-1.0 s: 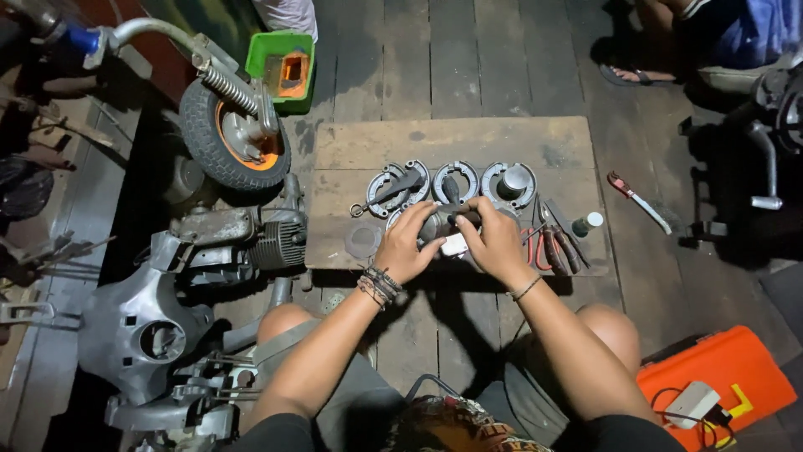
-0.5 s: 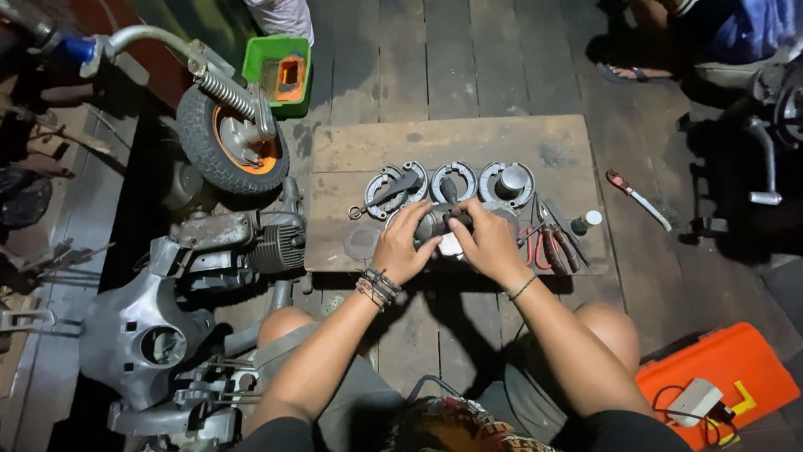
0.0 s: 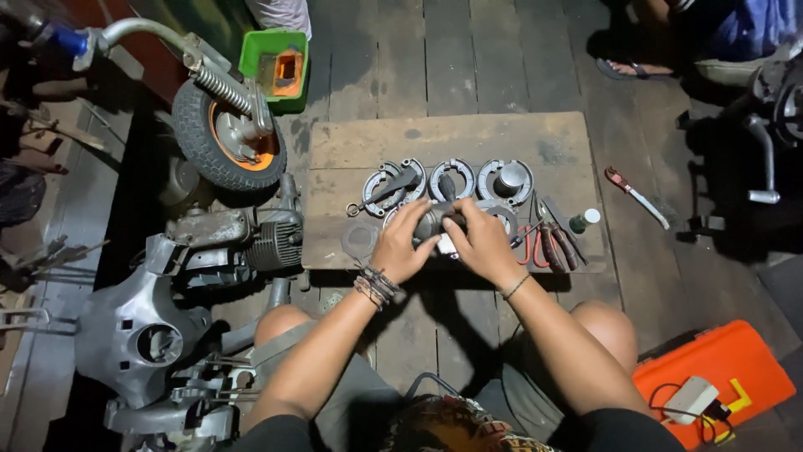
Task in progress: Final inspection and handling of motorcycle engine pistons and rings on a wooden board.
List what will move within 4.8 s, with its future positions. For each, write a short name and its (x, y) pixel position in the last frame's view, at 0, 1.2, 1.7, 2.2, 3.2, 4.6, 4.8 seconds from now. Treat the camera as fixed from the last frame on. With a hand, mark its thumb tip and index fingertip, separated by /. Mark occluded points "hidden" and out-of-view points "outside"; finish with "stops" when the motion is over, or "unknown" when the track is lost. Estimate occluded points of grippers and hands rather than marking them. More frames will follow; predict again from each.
dark metal cylindrical engine part with shaft: (435, 220) (438, 223) (439, 220) (446, 221) (444, 204) (459, 212) (456, 213)
left hand: (439, 238)/(430, 203) (443, 242)/(435, 207) (441, 237)/(432, 202) (449, 239)/(438, 205) (451, 218)/(436, 183) (461, 231)/(453, 195) (458, 232)/(450, 197)
right hand: (446, 223)/(449, 212) (453, 220)/(457, 210) (455, 223)/(460, 212) (459, 219)/(462, 213) (465, 202)/(467, 194) (480, 194)/(485, 187) (481, 198)/(484, 189)

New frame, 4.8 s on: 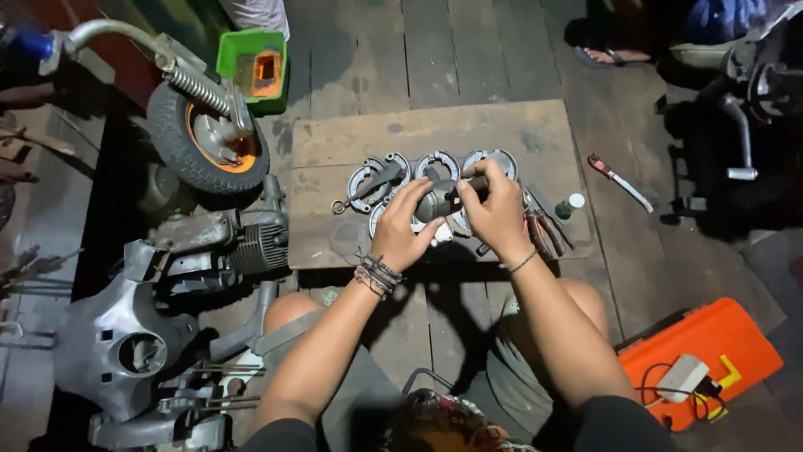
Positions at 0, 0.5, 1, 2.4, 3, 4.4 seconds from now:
right hand: (463, 183)/(465, 174) (444, 192)/(450, 176) (447, 190)/(455, 170) (448, 192)/(452, 183) (454, 188)/(456, 175) (446, 193)/(452, 180)

